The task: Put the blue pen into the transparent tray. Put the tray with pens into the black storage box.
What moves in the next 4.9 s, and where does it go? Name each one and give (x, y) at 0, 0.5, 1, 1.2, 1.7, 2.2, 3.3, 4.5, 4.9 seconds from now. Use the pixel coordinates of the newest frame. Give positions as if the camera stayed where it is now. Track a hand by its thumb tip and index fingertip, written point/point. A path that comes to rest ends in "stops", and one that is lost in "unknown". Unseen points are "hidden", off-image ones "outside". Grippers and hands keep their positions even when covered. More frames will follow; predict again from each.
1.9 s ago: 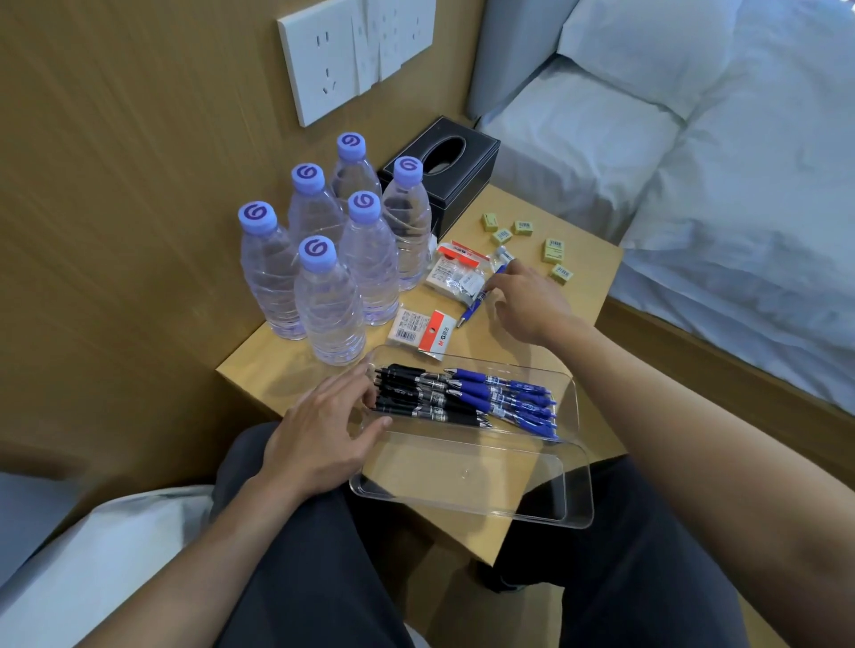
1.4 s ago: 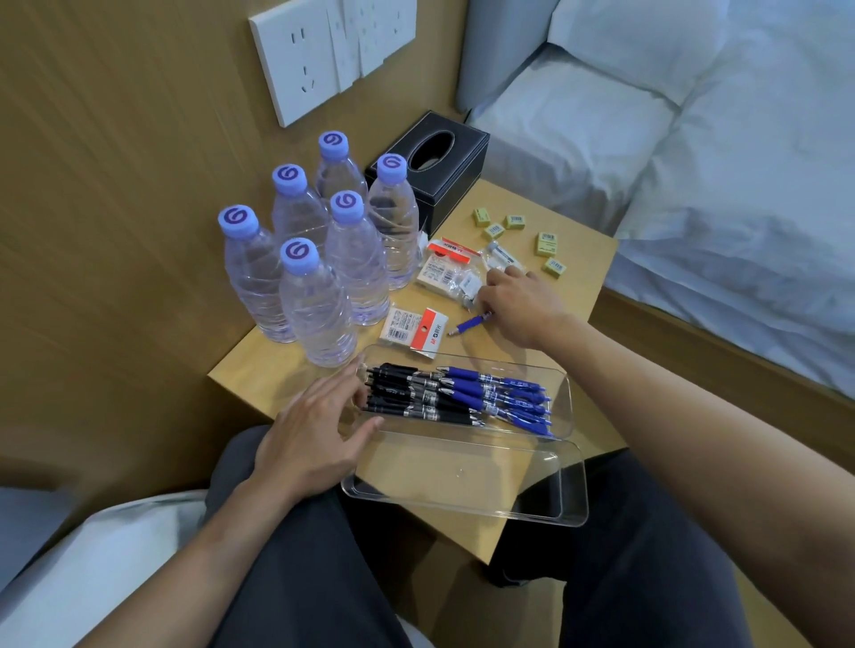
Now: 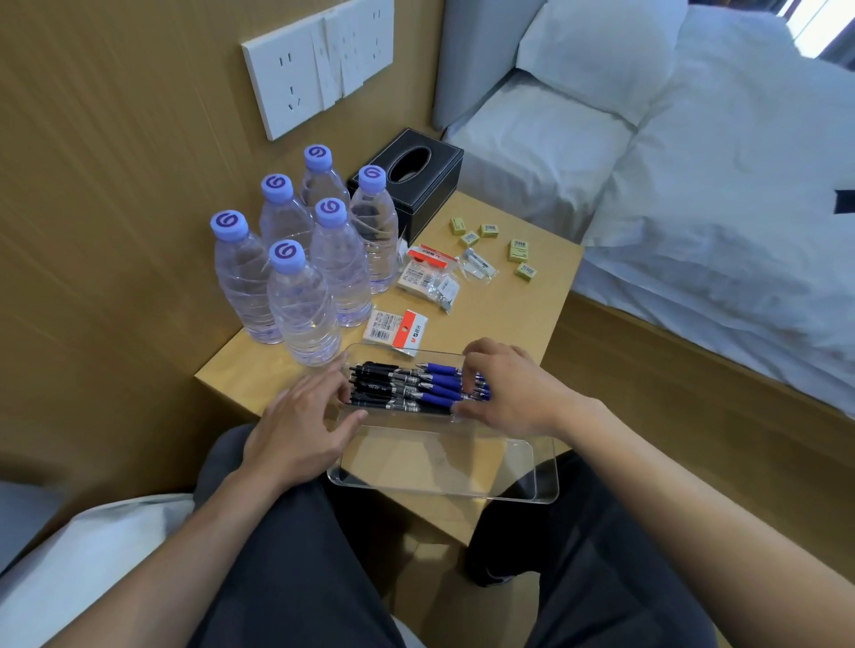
clear tray with pens: (430, 387) (435, 391) (449, 378) (446, 376) (449, 378) (496, 302) (429, 181) (404, 152) (404, 152)
left hand: (363, 413)/(343, 406) (364, 414)/(347, 343) (363, 413)/(345, 343) (363, 411)/(348, 353) (364, 409)/(354, 408) (361, 402)/(355, 410) (354, 390)/(346, 399) (356, 413)/(338, 381) (355, 433)/(323, 392)
right hand: (454, 405)/(466, 391) (453, 386)/(453, 356) (498, 343)/(489, 340) (461, 369)/(465, 327) (480, 407)/(459, 336) (506, 324)/(517, 250) (404, 141)/(455, 146) (377, 356)/(386, 323) (398, 341)/(401, 319)

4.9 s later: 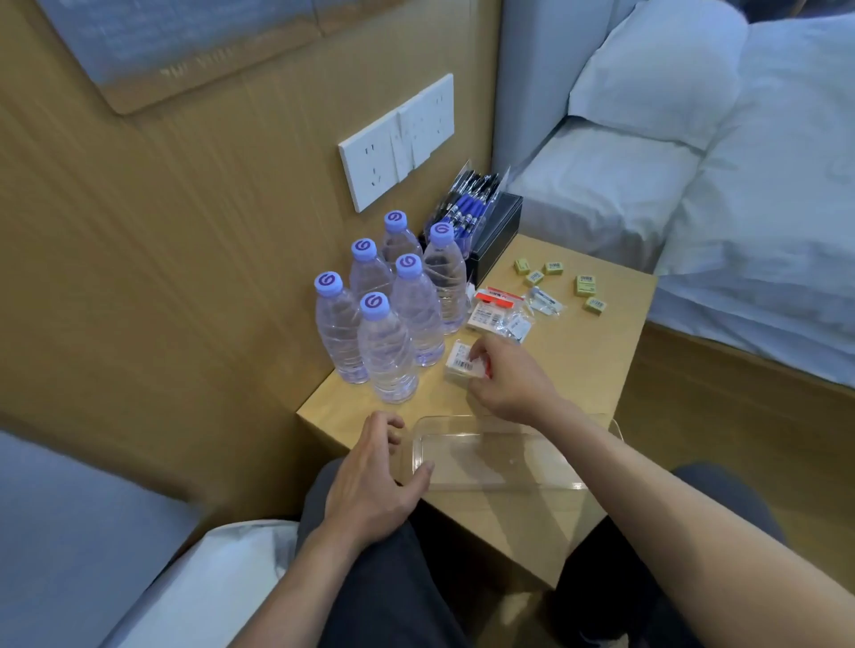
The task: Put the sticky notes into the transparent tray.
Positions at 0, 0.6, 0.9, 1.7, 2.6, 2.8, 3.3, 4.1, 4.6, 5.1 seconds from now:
clear plastic tray: (512, 452) (519, 460) (518, 466) (527, 453) (564, 400) (551, 389) (563, 385) stops
blue sticky note pack: (469, 362) (461, 439) (452, 458) (462, 455) (509, 389) stops
blue sticky note pack: (493, 314) (493, 314) (493, 314) (493, 314) (493, 314) (493, 314) (487, 313) (536, 326) (546, 339) (512, 340)
left hand: (436, 464)/(406, 426) (458, 485)/(428, 403) (446, 484)/(433, 415) (452, 482)/(442, 429) (497, 426)/(485, 393) (496, 410)/(486, 378) (498, 405)/(490, 364) (495, 350)/(496, 323) (537, 337)/(542, 325) (511, 351)/(501, 312)
right hand: (471, 378)/(473, 357) (471, 424)/(463, 436) (452, 441)/(455, 440) (499, 439)/(490, 440) (544, 346)/(532, 346) (513, 313)/(518, 302) (487, 327)/(491, 308) (567, 312)/(552, 315) (567, 312)/(554, 311) (542, 346)/(533, 344)

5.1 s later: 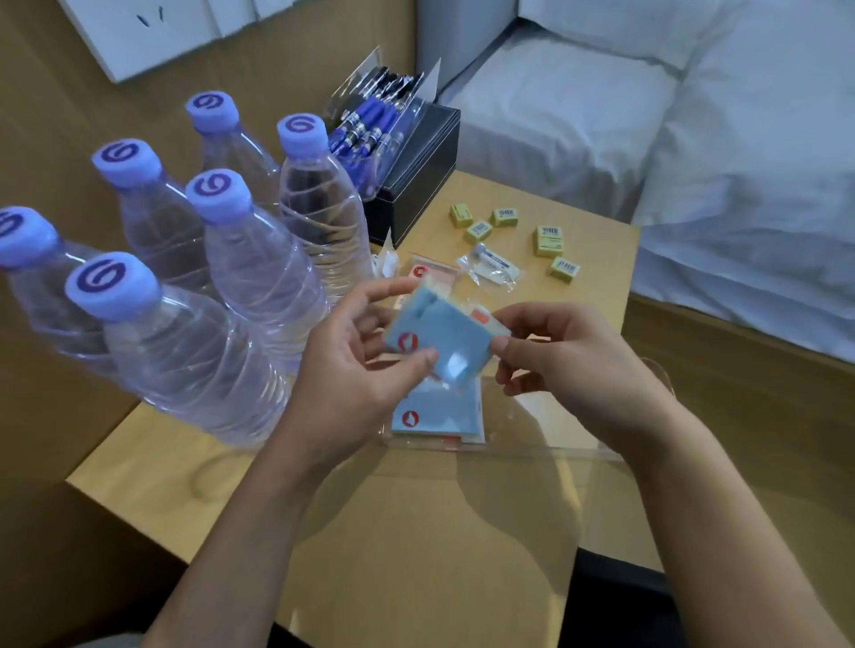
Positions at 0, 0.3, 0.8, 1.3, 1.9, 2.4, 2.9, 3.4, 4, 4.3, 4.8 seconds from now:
clear plastic tray: (524, 408) (524, 408) (528, 399) stops
blue sticky note pack: (442, 335) (455, 382) (438, 402) (447, 402) stops
pale blue sticky note pack: (427, 275) (427, 275) (427, 275) (427, 275) (427, 275) (407, 275) (413, 280) (397, 274) (460, 277) (480, 286) (451, 304)
left hand: (440, 355)/(421, 286) (420, 346)/(433, 322) (419, 372)/(431, 363) (429, 374)/(442, 367) (431, 379)/(441, 373) (408, 372)/(427, 366) (406, 355)/(414, 342) (403, 339)/(394, 304) (438, 346)/(427, 307) (471, 354)/(450, 344) (452, 350)/(449, 301)
right hand: (493, 340)/(477, 338) (497, 356)/(486, 366) (459, 373)/(497, 380) (522, 311)/(496, 320) (432, 294)/(427, 311) (417, 284)/(433, 294) (418, 277)/(438, 279) (473, 237)/(445, 244) (550, 222)/(538, 234) (536, 242)/(553, 240) (499, 249)/(491, 260)

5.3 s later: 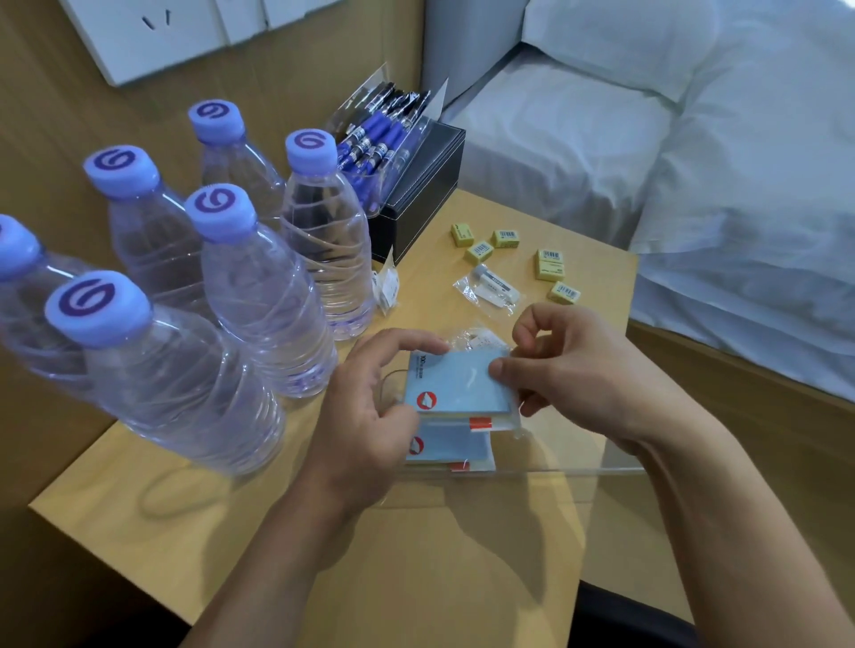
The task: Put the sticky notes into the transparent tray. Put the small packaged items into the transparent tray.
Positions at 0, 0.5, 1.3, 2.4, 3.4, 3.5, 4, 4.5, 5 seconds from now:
clear plastic tray: (530, 430) (530, 430) (539, 416) (531, 429) (519, 427) (519, 426) (514, 424) stops
pale blue sticky note pack: (460, 383) (448, 422) (451, 420) (456, 428) (436, 422) stops
small clear packet with white item: (477, 341) (477, 341) (477, 341) (479, 359) (525, 434) (532, 437) (510, 444) stops
left hand: (400, 414)/(446, 353) (418, 406)/(453, 370) (426, 415)/(451, 372) (436, 388)/(450, 373) (403, 388)/(435, 373) (402, 389)/(433, 371) (402, 387)/(432, 372) (410, 385)/(437, 367) (412, 386)/(436, 369)
right hand: (488, 361)/(524, 355) (476, 402)/(505, 401) (460, 396)/(493, 427) (494, 362)/(483, 333) (534, 409)/(533, 419) (539, 414)/(541, 424) (509, 433)/(514, 427) (537, 417)/(506, 431) (531, 413)/(490, 437)

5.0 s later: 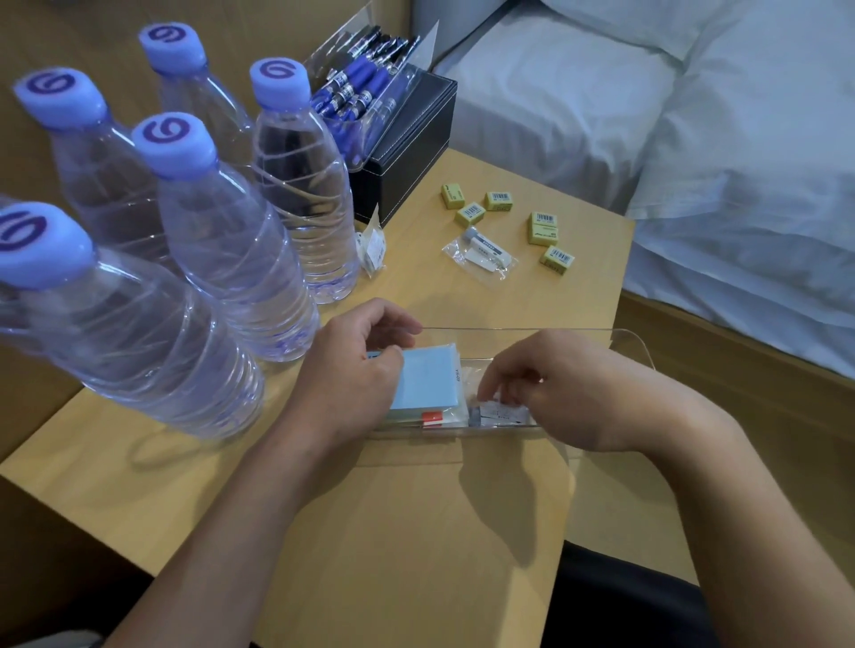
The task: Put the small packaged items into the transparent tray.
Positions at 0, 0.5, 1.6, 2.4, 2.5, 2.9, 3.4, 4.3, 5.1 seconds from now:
pale blue sticky note pack: (422, 379) (420, 381) (445, 385) stops
small clear packet with white item: (481, 254) (479, 254) (521, 302) (501, 328) (502, 324) (519, 370) (502, 379) (487, 381) (506, 380)
left hand: (397, 348)/(422, 331) (392, 347)/(420, 333) (457, 310)/(473, 294) (481, 324)/(493, 306) (479, 327)/(493, 306) (474, 340)/(478, 309) (470, 355)/(472, 317) (441, 355)/(474, 318) (378, 333)/(403, 320)
right hand: (519, 376)/(477, 400) (517, 241)/(508, 247) (502, 307)/(531, 295) (497, 341)/(511, 321) (511, 322)/(527, 322) (530, 361)/(547, 356) (514, 373)/(505, 356) (521, 382)/(506, 391) (410, 257)/(414, 228)

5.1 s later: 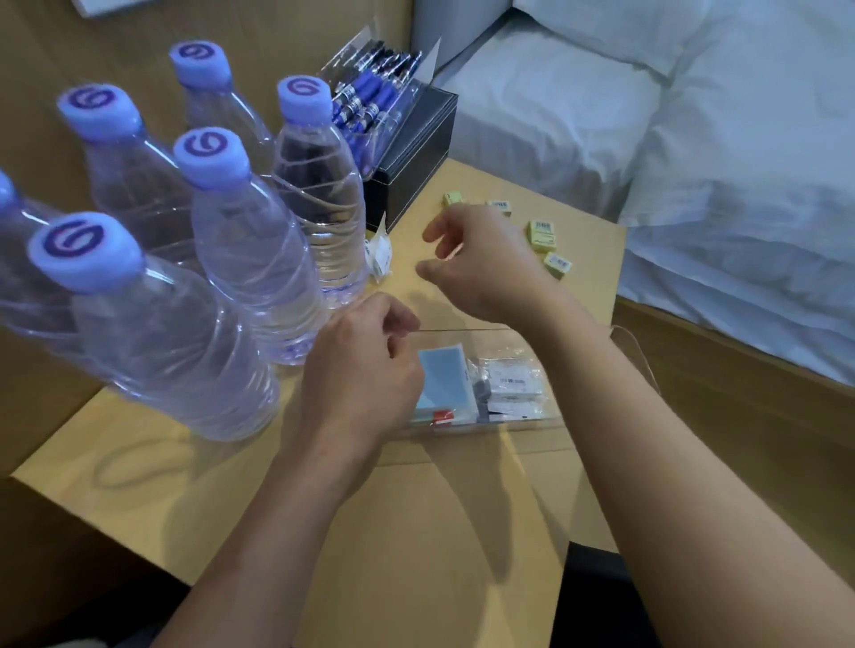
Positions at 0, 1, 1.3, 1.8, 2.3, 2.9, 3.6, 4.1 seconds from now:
small clear packet with white item: (378, 253) (478, 297) (455, 288) (474, 294) (480, 291) (473, 299) (483, 311) (491, 296)
left hand: (390, 336)/(414, 324) (462, 284)/(447, 296) (466, 291)/(452, 272) (479, 300)/(455, 275) (499, 327)/(482, 280) (497, 337)/(479, 291) (504, 351)/(501, 306) (511, 335)/(491, 292)
right hand: (419, 263)/(422, 236) (471, 344)/(464, 279) (483, 331)/(477, 284) (483, 314)/(490, 301) (496, 303)/(496, 288) (493, 315)/(492, 299) (505, 327)/(509, 314) (515, 313)/(523, 289)

